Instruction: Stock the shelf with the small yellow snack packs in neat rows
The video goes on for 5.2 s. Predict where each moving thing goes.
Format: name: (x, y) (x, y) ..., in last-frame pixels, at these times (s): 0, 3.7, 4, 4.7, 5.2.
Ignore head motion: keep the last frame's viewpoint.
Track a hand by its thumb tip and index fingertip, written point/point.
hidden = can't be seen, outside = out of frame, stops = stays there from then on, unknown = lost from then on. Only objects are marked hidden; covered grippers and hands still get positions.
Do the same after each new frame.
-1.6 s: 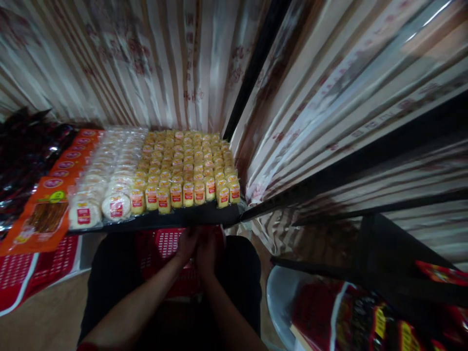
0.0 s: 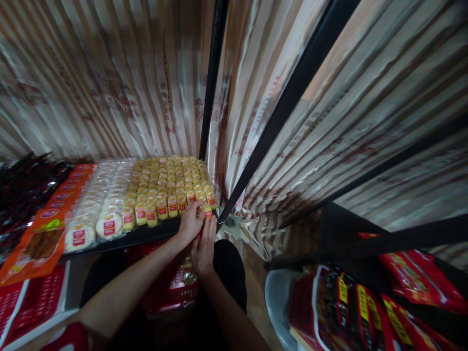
small yellow snack pack with red label: hidden hidden (191, 245) (190, 246) (194, 234)
left hand: (202, 211)/(204, 206) (187, 247)/(190, 246) (184, 251)/(188, 246) (186, 257)/(185, 252) (191, 236)/(191, 230)
right hand: (199, 239)/(208, 218) (189, 250)/(189, 245) unknown

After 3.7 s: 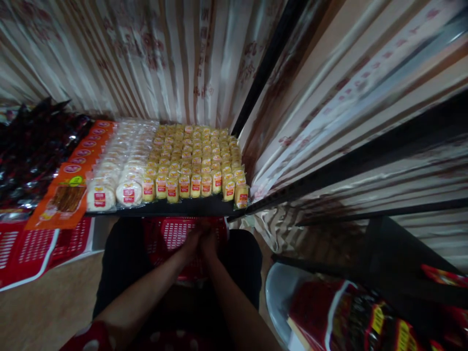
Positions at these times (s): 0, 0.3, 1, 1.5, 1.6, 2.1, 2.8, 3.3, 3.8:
small yellow snack pack with red label: hidden (206, 227) (207, 234) (214, 224) (215, 221) (215, 194) (217, 191) stops
left hand: (203, 229)/(207, 228) (201, 233)/(205, 229) (204, 242)/(203, 236) (215, 225)/(214, 218) (217, 221)/(216, 215) (215, 195)/(213, 191) (215, 193)/(213, 189) (214, 193)/(215, 193) (214, 194)/(217, 194)

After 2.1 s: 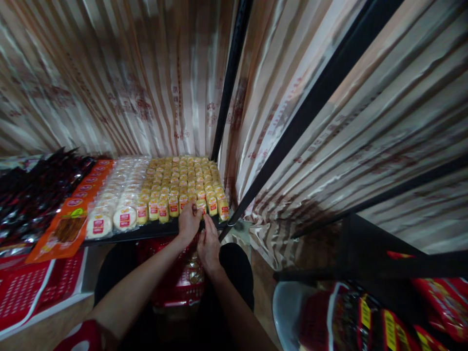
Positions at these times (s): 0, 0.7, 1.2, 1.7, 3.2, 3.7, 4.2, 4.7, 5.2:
small yellow snack pack with red label: hidden hidden hidden hidden hidden hidden (192, 255) (196, 245) (200, 238)

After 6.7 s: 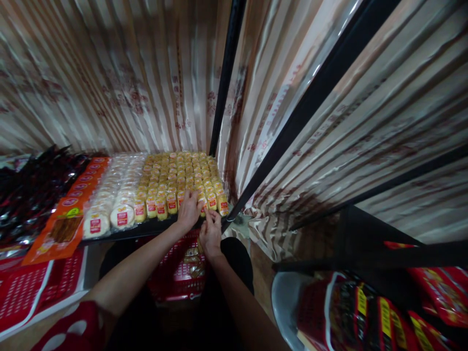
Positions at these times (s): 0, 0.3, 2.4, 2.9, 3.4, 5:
small yellow snack pack with red label: hidden hidden hidden hidden (194, 246) (204, 228)
left hand: (200, 202)/(200, 193) (199, 211)/(201, 210) unknown

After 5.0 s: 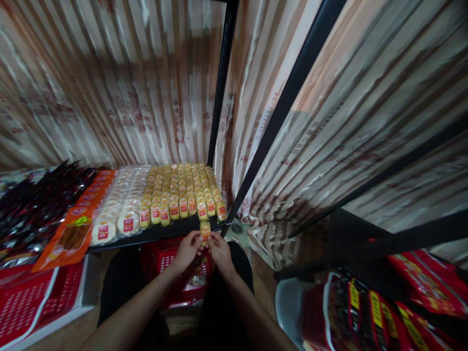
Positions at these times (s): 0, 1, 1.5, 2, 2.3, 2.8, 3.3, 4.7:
small yellow snack pack with red label: (205, 231) (210, 219) (210, 217) (188, 222) (190, 216) (191, 212) stops
left hand: (203, 238)/(204, 235) (210, 221)/(211, 218) (210, 219)/(212, 215) (191, 222)/(190, 219) (190, 216)/(189, 211) (188, 216)/(190, 213) (188, 217)/(190, 213) (190, 222)/(197, 214)
right hand: (208, 236)/(206, 235) (214, 234)/(213, 219) (215, 233)/(213, 218) (196, 237)/(193, 221) (194, 232)/(192, 215) (192, 231)/(190, 215) (193, 231)/(190, 216) (201, 225)/(201, 212)

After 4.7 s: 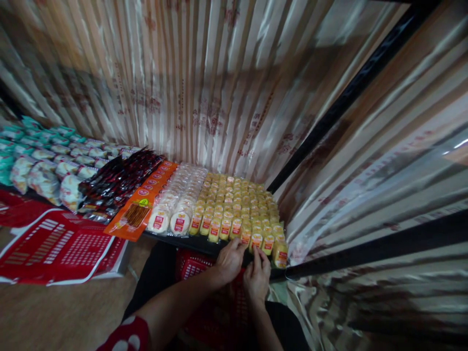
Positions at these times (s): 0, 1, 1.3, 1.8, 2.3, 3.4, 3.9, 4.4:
left hand: (240, 253)/(249, 246) (186, 232)/(190, 221) (184, 233)/(188, 221) (182, 232)/(187, 219) (181, 233)/(188, 220) (187, 177)/(190, 179) stops
right hand: (253, 263)/(254, 246) (194, 211)/(190, 203) (190, 203)/(188, 198) (190, 200)/(188, 196) (191, 198)/(187, 199) (205, 180)/(201, 179) (206, 179)/(203, 179) (203, 182)/(200, 184)

